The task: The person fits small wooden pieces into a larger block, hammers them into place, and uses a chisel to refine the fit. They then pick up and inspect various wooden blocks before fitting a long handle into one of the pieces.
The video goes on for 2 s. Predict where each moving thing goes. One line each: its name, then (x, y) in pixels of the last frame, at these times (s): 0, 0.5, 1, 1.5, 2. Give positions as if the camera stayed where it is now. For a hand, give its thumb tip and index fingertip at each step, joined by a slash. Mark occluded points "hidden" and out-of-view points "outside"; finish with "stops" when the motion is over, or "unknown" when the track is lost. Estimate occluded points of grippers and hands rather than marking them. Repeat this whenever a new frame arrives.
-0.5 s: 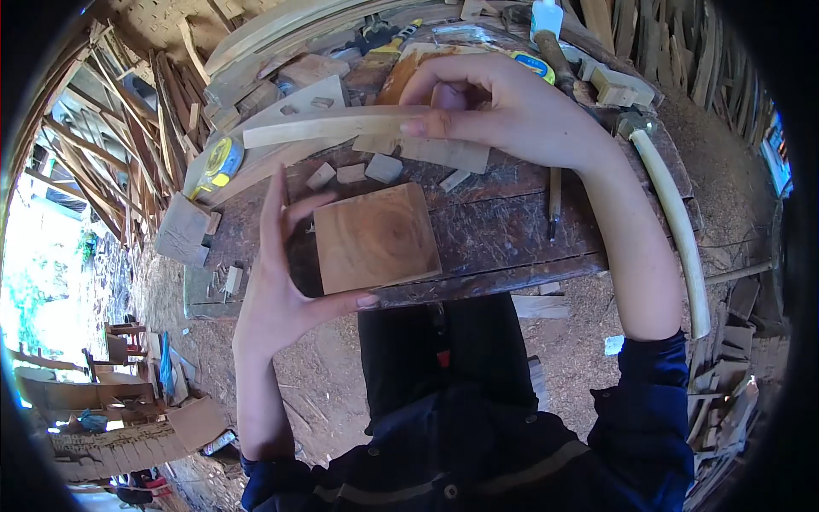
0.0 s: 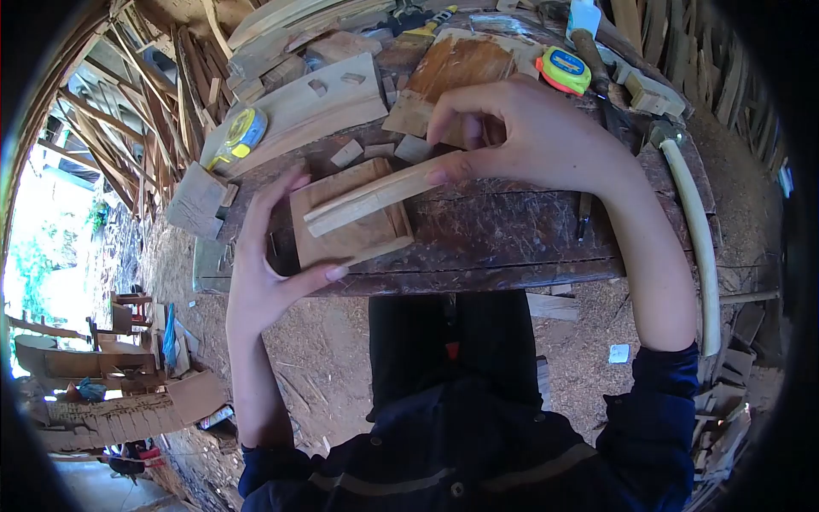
long tapered wooden handle: (425, 177) (435, 161) (433, 164) (422, 167) (411, 169)
left hand: (340, 267)/(293, 169) (325, 217)/(319, 193) (324, 218)/(317, 197) (323, 223)/(316, 198) (322, 225)/(311, 198)
right hand: (435, 181)/(450, 142) (455, 170)/(469, 137) (495, 11)/(476, 83) outside/(508, 11) (485, 17)/(468, 56)

